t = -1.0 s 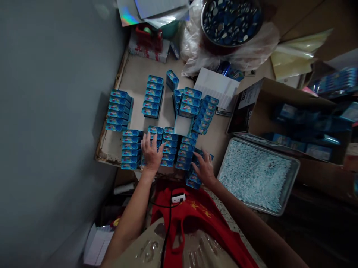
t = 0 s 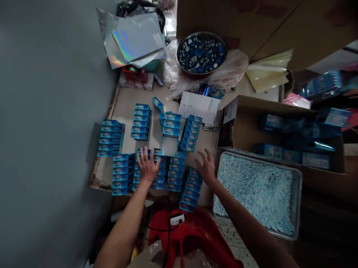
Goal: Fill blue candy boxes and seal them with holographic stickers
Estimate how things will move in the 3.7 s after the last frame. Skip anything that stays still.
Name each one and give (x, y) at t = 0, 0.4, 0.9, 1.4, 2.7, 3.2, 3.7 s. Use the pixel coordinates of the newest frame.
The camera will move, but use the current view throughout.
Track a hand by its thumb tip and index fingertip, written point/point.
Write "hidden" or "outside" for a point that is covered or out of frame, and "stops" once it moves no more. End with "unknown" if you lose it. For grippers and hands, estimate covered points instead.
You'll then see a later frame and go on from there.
blue candy box: (158, 104) (158, 104) (153, 105) (167, 148) hidden (282, 129) (289, 161)
blue candy box: hidden hidden hidden hidden (282, 143) (290, 126) (293, 150)
left hand: (161, 158)/(153, 148) (149, 136)/(148, 131) (147, 103)/(152, 102) (158, 149)/(168, 146) (285, 146)/(280, 138) (284, 139)/(282, 126) (305, 168)/(281, 149)
right hand: (197, 159)/(198, 153) (196, 160)/(198, 153) (204, 167)/(206, 161) (200, 170)/(201, 162) (266, 201)/(263, 193) (299, 205)/(289, 200) (293, 170)/(290, 160)

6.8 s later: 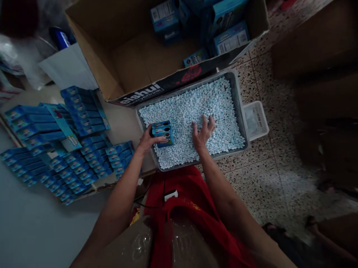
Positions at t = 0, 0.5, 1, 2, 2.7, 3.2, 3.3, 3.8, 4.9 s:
blue candy box: (163, 137) (189, 130) (177, 133) (169, 132) (161, 132) (166, 138) (162, 136) (156, 132) (165, 139)
blue candy box: (161, 125) (189, 118) (176, 124) (166, 124) (157, 125) (163, 130) (160, 129) (153, 123) (162, 131)
left hand: (166, 138)/(160, 126) (189, 133)/(189, 119) (179, 139)/(173, 121) (173, 137)/(166, 121) (164, 137)/(154, 123) (169, 142)/(162, 126) (171, 142)/(163, 126) (165, 135)/(151, 122) (166, 141)/(156, 127)
right hand: (194, 123)/(202, 115) (207, 119)/(200, 115) (208, 109)/(203, 111) (193, 115)/(181, 123) (179, 115)/(183, 114) (180, 122)/(170, 129) (177, 126)/(166, 130) (177, 142)/(183, 127) (189, 132)/(186, 125)

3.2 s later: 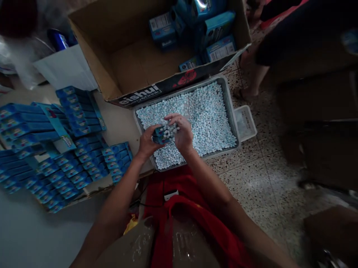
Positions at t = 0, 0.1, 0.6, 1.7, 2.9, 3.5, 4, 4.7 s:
blue candy box: (164, 137) (160, 136) (156, 131) (163, 139) (161, 138) (158, 137) (153, 139) (164, 140)
blue candy box: (161, 130) (159, 129) (152, 123) (160, 131) (159, 131) (156, 129) (149, 132) (163, 132)
left hand: (167, 141)/(160, 126) (169, 141)/(161, 126) (163, 135)/(149, 122) (164, 140)/(154, 127) (163, 140)/(159, 127) (161, 140)/(152, 126) (158, 143)/(145, 130) (162, 142)/(159, 128)
right hand: (179, 119)/(169, 127) (176, 123)/(166, 128) (175, 142)/(180, 127) (186, 129)/(183, 125) (175, 126)/(165, 129) (170, 122)/(175, 111) (172, 118)/(172, 123) (191, 130)/(188, 134)

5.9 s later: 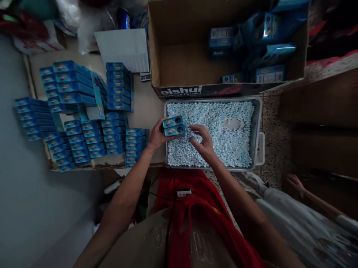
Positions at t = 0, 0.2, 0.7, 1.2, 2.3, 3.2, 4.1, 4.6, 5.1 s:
blue candy box: (175, 130) (167, 127) (148, 114) (143, 118) stops
blue candy box: (173, 121) (165, 119) (145, 106) (141, 108) stops
white printed paper sheet: (123, 49) (123, 49) (123, 49) (123, 49) (123, 49) (111, 49) (69, 26) (84, 56) (84, 56)
left hand: (178, 138)/(170, 120) (167, 132)/(161, 116) (150, 120)/(144, 103) (126, 127)/(123, 120) (141, 84)/(143, 79) outside (88, 3)/outside (137, 91)/(140, 81) (139, 93)/(141, 85)
right hand: (191, 137)/(190, 128) (189, 132)/(190, 122) (161, 128)/(157, 121) (168, 133)/(165, 129) (188, 146)/(185, 143) (166, 156)/(167, 153) (177, 143)/(176, 142) (173, 134)/(172, 134) (174, 135)/(173, 135)

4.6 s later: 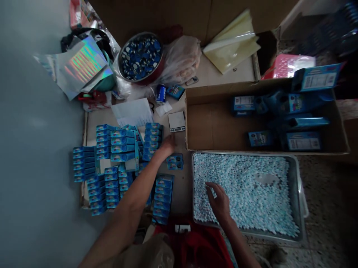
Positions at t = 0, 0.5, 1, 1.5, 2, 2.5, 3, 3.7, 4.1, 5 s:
blue candy box: (175, 159) (175, 159) (175, 159) (177, 157) (173, 160) (170, 118) (173, 119) (178, 117) stops
left hand: (172, 141)/(174, 131) (173, 141)/(174, 132) (166, 154)/(171, 147) (172, 183)/(168, 169) (172, 183)/(171, 170) (173, 183)/(171, 171) (172, 183)/(171, 170) (172, 182)/(171, 170) (173, 181)/(170, 170) (178, 115)/(174, 107)
right hand: (208, 189)/(205, 185) (208, 188)/(206, 185) (191, 171)/(187, 168) (173, 163)/(174, 155) (173, 163)/(171, 156) (170, 120)/(171, 113) (174, 119)/(172, 114) (195, 174)/(196, 173) (210, 178)/(212, 170) (233, 185)/(232, 188)

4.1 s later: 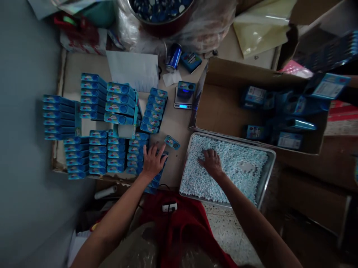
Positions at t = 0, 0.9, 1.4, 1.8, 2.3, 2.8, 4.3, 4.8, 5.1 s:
blue candy box: (186, 89) (185, 86) (202, 149) (213, 159) (183, 133) (186, 88) (185, 91) (177, 123) (173, 123)
left hand: (166, 155)/(165, 144) (187, 87)/(184, 77) (203, 151)/(205, 142) (215, 161)/(220, 155) (187, 137)/(183, 126) (192, 87)/(186, 84) (181, 91)/(184, 77) (172, 125)/(179, 121) (174, 145)/(183, 137)
right hand: (200, 158)/(202, 152) (227, 165)/(223, 167) (277, 146)/(251, 155) (271, 162)/(245, 167) (229, 165)/(228, 170) (209, 163)/(207, 163) (200, 68)/(192, 72) (190, 141)/(188, 140) (197, 148)/(197, 148)

